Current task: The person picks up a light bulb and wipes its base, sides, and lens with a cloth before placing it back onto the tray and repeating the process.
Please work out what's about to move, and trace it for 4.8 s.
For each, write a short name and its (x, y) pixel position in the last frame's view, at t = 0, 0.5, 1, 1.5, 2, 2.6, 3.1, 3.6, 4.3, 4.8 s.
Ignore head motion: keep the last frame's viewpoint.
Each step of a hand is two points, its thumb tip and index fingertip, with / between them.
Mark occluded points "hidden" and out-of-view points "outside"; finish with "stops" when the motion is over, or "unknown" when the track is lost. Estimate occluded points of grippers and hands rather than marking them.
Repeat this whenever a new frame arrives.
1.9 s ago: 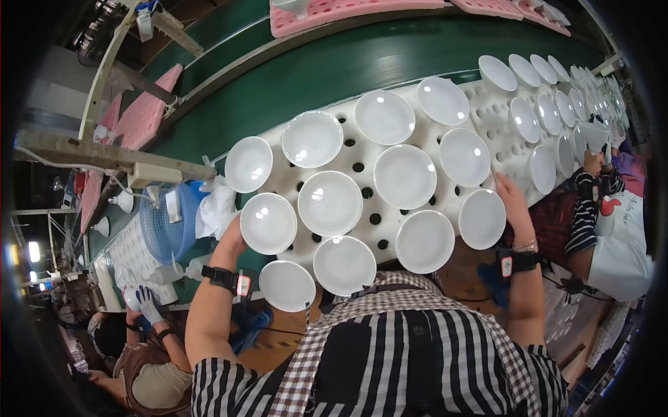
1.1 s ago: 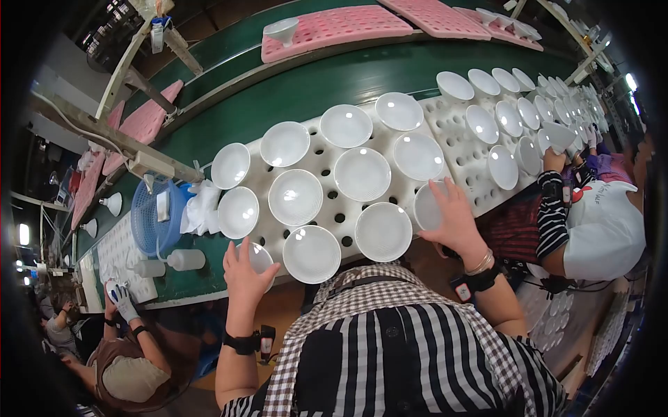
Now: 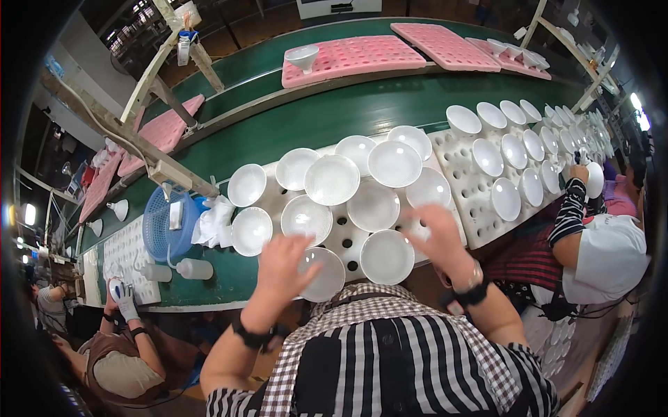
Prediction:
white reflector light bulb: (320, 274) (329, 270) (245, 206) (274, 193) stops
white reflector light bulb: (386, 256) (374, 262) (410, 240) (369, 202) (295, 197) (283, 286) (309, 290) (354, 263) (343, 272) (309, 261)
white wiping pad: hidden hidden hidden hidden (225, 236) (225, 236) (225, 236) (225, 236) (237, 260) (225, 285)
left hand: (317, 276)/(310, 236) (340, 296)/(335, 250) (263, 229)/(235, 182) (252, 221)/(238, 201) (234, 270)/(220, 254) (274, 258)/(279, 230) (280, 272)/(288, 268) (264, 261)/(267, 255) (235, 269)/(241, 251) (235, 290)/(222, 272)
right hand: (404, 243)/(406, 212) (381, 288)/(365, 243) (415, 285)/(403, 216) (371, 249)/(361, 173) (300, 236)/(286, 167) (283, 319)/(249, 245) (332, 299)/(304, 261) (375, 280)/(359, 242) (358, 287)/(344, 259) (319, 277)/(312, 252)

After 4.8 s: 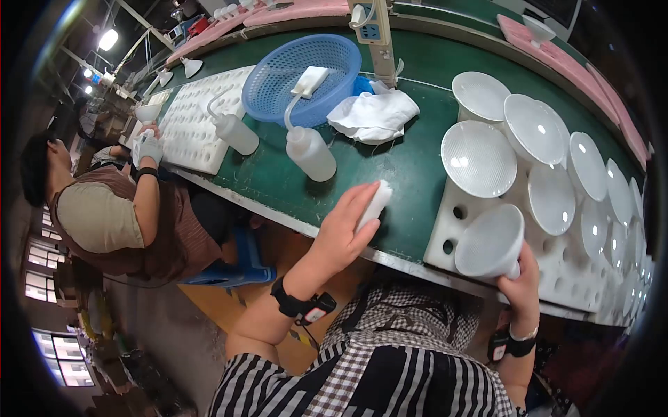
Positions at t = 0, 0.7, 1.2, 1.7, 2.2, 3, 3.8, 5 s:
white reflector light bulb: (491, 243) (498, 247) (502, 244) (498, 245) (491, 278) (518, 274) (496, 258) (491, 254)
white wiping pad: (375, 205) (291, 344) (306, 320) (321, 294) (489, 352) (515, 244) (511, 259) (504, 248)
left hand: (375, 224)/(374, 182) (292, 332)/(295, 336) (344, 331)/(354, 333) (319, 299)/(320, 297) (453, 358)/(478, 351) (494, 254)/(513, 238) (501, 283)/(518, 220) (494, 274)/(516, 203)
right hand: (499, 274)/(508, 234) (496, 273)/(505, 249) (490, 268)/(498, 239) (491, 273)/(500, 247) (485, 290)/(493, 279) (505, 276)/(520, 249) (494, 277)/(506, 261) (496, 271)/(500, 263)

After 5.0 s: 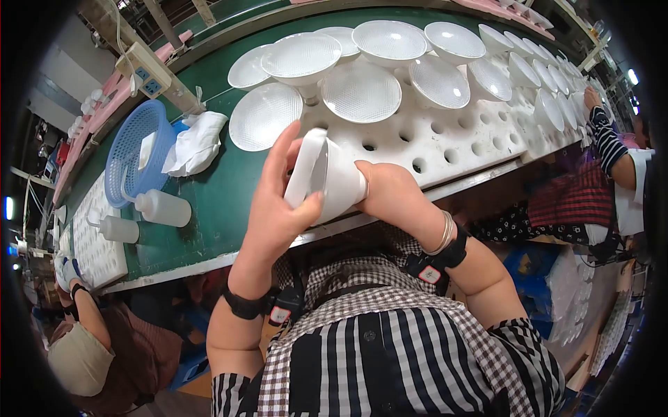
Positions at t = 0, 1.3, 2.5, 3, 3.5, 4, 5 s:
white reflector light bulb: (339, 182) (349, 191) (362, 177) (366, 169) (339, 164) (316, 173) (280, 179)
white wiping pad: (307, 169) (337, 137) (329, 178) (332, 163) (286, 166) (269, 167) (276, 215)
left hand: (318, 196)/(295, 125) (351, 168)/(333, 105) (338, 206)/(321, 134) (339, 194)/(330, 121) (298, 182)/(277, 140) (274, 185)/(268, 160) (289, 224)/(260, 188)
right hand: (356, 193)/(357, 183) (370, 207)/(365, 155) (377, 200)/(374, 148) (376, 189)/(375, 149) (365, 201)/(374, 152) (346, 214)/(349, 166) (319, 223)/(289, 202)

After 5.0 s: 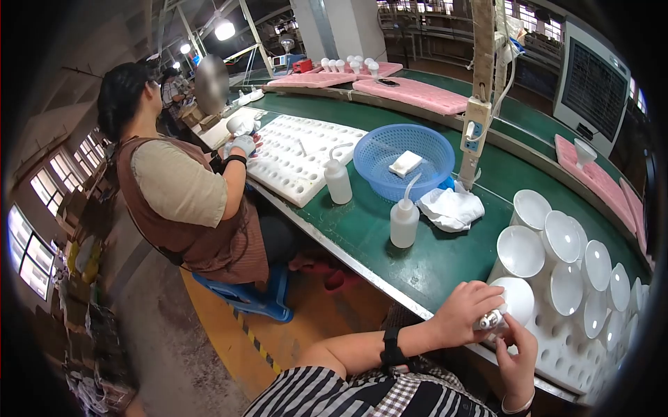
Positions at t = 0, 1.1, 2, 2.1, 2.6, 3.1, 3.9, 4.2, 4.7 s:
white reflector light bulb: (510, 302) (511, 347) (481, 388) (485, 383) (532, 369) (553, 353) (536, 354) (547, 346) (549, 354)
white wiping pad: (491, 318) (499, 284) (488, 290) (492, 287) (488, 276) (505, 292) (509, 295) (507, 285) (524, 281)
left hand: (486, 328)/(503, 298) (490, 298)/(506, 281) (498, 307)/(502, 282) (503, 306)/(506, 285) (487, 264)/(500, 254) (517, 300)/(514, 293) (513, 302)/(518, 285) (517, 297)/(517, 288) (516, 295)/(529, 277)
right hand: (500, 343)/(505, 319) (547, 339)/(529, 304) (497, 380)/(551, 310) (510, 372)/(544, 310) (557, 338)/(520, 321) (526, 363)/(556, 316) (546, 333)/(522, 320) (537, 350)/(541, 317) (557, 340)/(534, 320)

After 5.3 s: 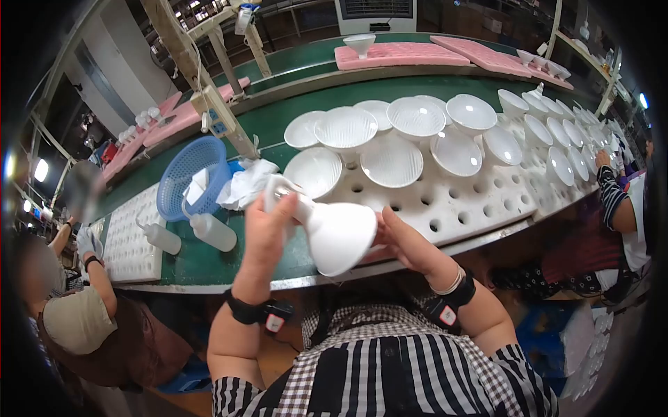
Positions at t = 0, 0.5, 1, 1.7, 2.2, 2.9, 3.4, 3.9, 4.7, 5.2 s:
white reflector light bulb: (336, 234) (288, 97) (294, 116) (193, 142) stops
white reflector light bulb: (391, 161) (391, 161) (391, 161) (391, 161) (391, 161) (396, 165) (410, 164) (374, 208) (380, 241) (359, 218)
white wiping pad: (278, 191) (263, 75) (288, 95) (344, 253) (336, 249) (338, 248) (337, 249) (372, 242) (382, 215) (395, 241)
left hand: (290, 193)/(293, 187) (272, 80)/(265, 79) (293, 101)/(282, 98) (343, 271)/(340, 241) (341, 262)/(335, 234) (341, 263)/(335, 233) (341, 262)/(335, 233) (367, 254)/(364, 216) (389, 243)/(391, 207) (393, 261)/(401, 224)
right hand: (383, 206)/(355, 216) (402, 207)/(399, 200) (410, 203)/(404, 200) (406, 203)/(402, 201) (430, 192)/(434, 172) (397, 197)/(406, 177) (404, 184)/(410, 169) (383, 223)/(376, 210) (367, 250)/(366, 228) (337, 248)/(330, 237)

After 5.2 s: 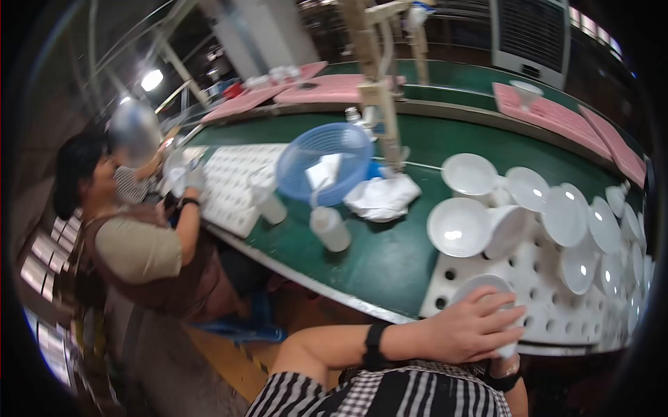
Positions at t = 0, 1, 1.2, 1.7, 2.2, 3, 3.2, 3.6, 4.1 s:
white reflector light bulb: (483, 294) (493, 304) (489, 310) (506, 306) (502, 304) (499, 313) (496, 314) (506, 307) (509, 306)
white wiping pad: (506, 339) (470, 281) (479, 299) (486, 300) (486, 298) (482, 301) (493, 286) (485, 298) (498, 293)
left hand: (493, 353)/(521, 328) (477, 308)/(479, 261) (480, 330)/(491, 276) (483, 320)/(498, 279) (489, 320)/(500, 282) (478, 325)/(495, 279) (495, 311)/(506, 267) (481, 318)/(503, 272) (494, 312)/(516, 265)
right hand: (445, 306)/(443, 290) (488, 306)/(495, 289) (478, 311)/(487, 296) (494, 326)/(507, 292) (498, 313)/(512, 292) (487, 337)/(513, 295) (489, 335)/(513, 292) (490, 335)/(508, 294) (495, 331)/(512, 290)

